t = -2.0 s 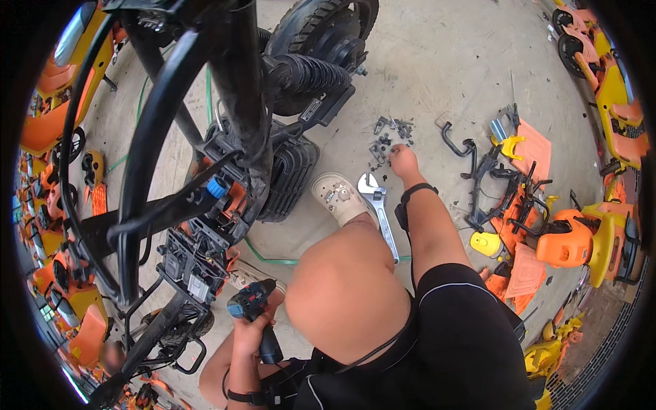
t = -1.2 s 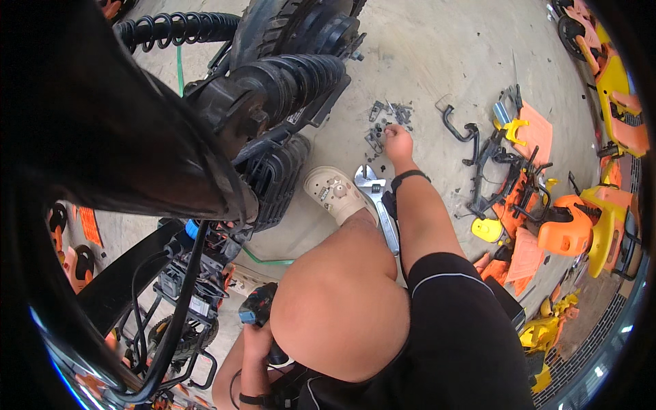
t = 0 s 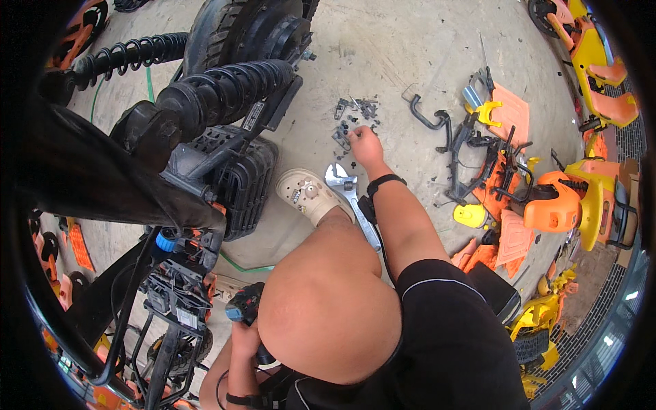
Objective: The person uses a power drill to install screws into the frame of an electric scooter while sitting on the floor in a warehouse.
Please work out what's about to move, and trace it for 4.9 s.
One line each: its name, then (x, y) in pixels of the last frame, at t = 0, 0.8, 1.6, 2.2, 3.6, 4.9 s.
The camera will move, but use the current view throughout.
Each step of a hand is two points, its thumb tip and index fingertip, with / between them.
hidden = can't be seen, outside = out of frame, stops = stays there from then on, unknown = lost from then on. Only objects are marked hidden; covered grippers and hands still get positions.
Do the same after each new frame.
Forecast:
blue and black cordless drill: (245, 304) (244, 304) hidden hidden (260, 308) (254, 301)
handful of small black screws: (348, 134) (366, 141) (373, 167) (376, 131) (370, 142) (377, 131)
right hand: (353, 134)/(357, 132) (365, 138)/(365, 145) (368, 170)/(375, 169) (372, 137)/(382, 132) (366, 144)/(372, 146) (375, 132)/(379, 127)

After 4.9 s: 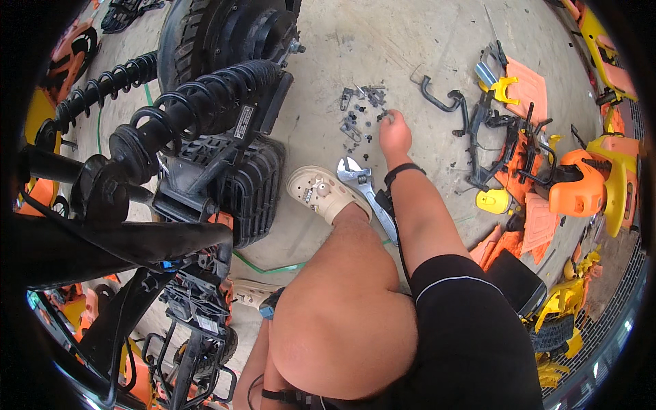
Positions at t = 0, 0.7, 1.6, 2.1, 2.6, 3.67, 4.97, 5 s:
blue and black cordless drill: (272, 304) (267, 305) (257, 398) (206, 407) (196, 390) (193, 393) outside outside
handful of small black screws: (388, 118) (388, 119) (493, 290) (227, 403) outside (237, 381) (181, 388) (181, 389)
left hand: (293, 311)/(282, 296) (293, 319)/(285, 305) (257, 408)/(264, 384) outside/(196, 401) (193, 392)/(193, 384) (210, 387)/(206, 361) (170, 392)/(148, 369) (172, 393)/(148, 370)
right hand: (386, 119)/(389, 113) (381, 120)/(385, 121) (522, 258)/(480, 288) (202, 402)/(199, 401) outside/(196, 402) outside/(199, 373) outside outside

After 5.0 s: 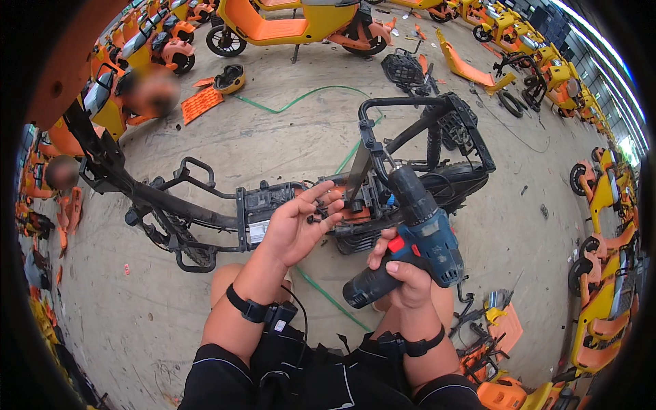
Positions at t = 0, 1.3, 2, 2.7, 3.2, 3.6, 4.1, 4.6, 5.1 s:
blue and black cordless drill: (424, 239) (376, 249) (369, 259) (366, 263) (401, 253) (412, 244) (402, 221) (401, 207) (401, 206)
handful of small black screws: (318, 213) (295, 209) (294, 208) hidden hidden hidden hidden hidden hidden
left hand: (313, 204)/(332, 185) (292, 185)/(303, 187) (295, 191)/(303, 184) (302, 191)/(313, 194) (325, 202)/(334, 198) (348, 208)/(355, 210) (349, 220)/(356, 220) (362, 208)/(369, 208) (371, 205)/(374, 212)
right hand: (392, 268)/(385, 232) (351, 279)/(348, 249) (345, 283)/(345, 258) (349, 289)/(346, 269) (380, 285)/(375, 257) (402, 261)/(388, 256) (394, 226)/(389, 234) (395, 217)/(395, 221) (395, 216)/(397, 218)

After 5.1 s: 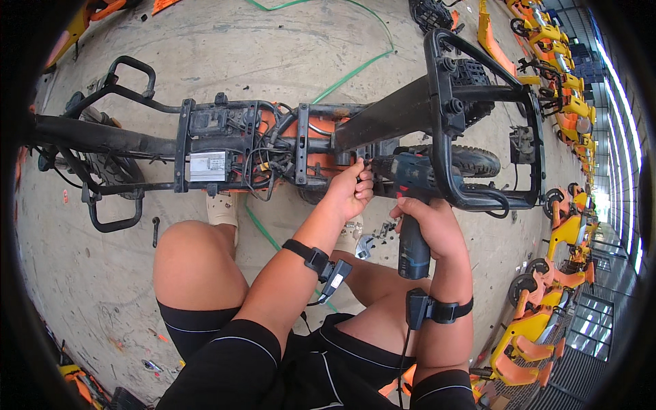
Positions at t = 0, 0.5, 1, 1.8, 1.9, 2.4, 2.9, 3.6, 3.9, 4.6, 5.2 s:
blue and black cordless drill: (412, 188) (411, 182) (412, 177) (412, 171) (412, 171) (408, 171) (406, 171) stops
right hand: (402, 200)/(399, 199) (399, 193)/(400, 187) (403, 184)/(399, 176) (405, 178)/(397, 176) (405, 178)/(397, 178) (401, 176)/(392, 187) (398, 177)/(392, 190) (396, 176)/(391, 189) stops

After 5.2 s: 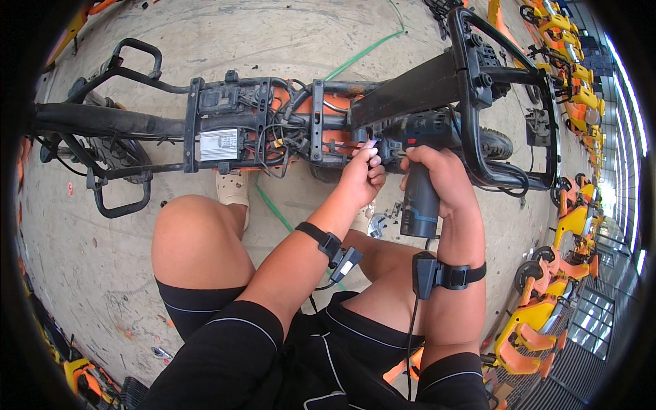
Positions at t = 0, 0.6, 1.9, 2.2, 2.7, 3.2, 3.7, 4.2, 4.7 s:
blue and black cordless drill: (423, 144) (422, 144) (419, 146) (417, 141) (413, 148) (412, 153) (415, 168) (416, 173) (420, 178)
handful of small black screws: hidden hidden (365, 174) (357, 170) (332, 156) (322, 133) (328, 142) (317, 133) (320, 132)
left hand: (374, 148)/(372, 148) (375, 148)/(373, 147) (364, 157)/(368, 159) (358, 139)/(365, 144) (335, 126)/(347, 130) (328, 107)/(342, 108) (332, 110)/(355, 117) (312, 137)/(342, 106) (324, 136)/(338, 109)

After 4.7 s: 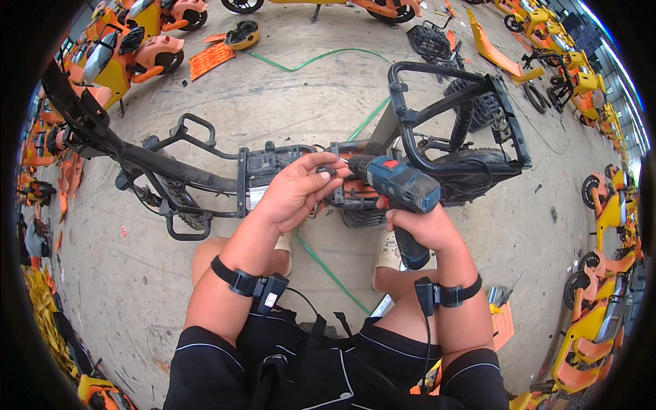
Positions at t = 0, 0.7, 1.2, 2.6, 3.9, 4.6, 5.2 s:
blue and black cordless drill: (400, 191) (390, 194) (393, 191) (414, 197) (416, 172) (415, 167) (412, 165)
handful of small black screws: (326, 171) (311, 161) (309, 160) (335, 165) hidden hidden hidden
left hand: (328, 173)/(336, 156) (298, 149)/(312, 150) (298, 149)/(309, 146) (328, 160)/(337, 159) (389, 166)/(392, 170) stops
right hand: (390, 216)/(380, 192) (384, 223)/(372, 177) (391, 223)/(373, 183) (411, 227)/(397, 190) (408, 176)/(403, 171) (409, 166)/(403, 168) (403, 163)/(401, 165)

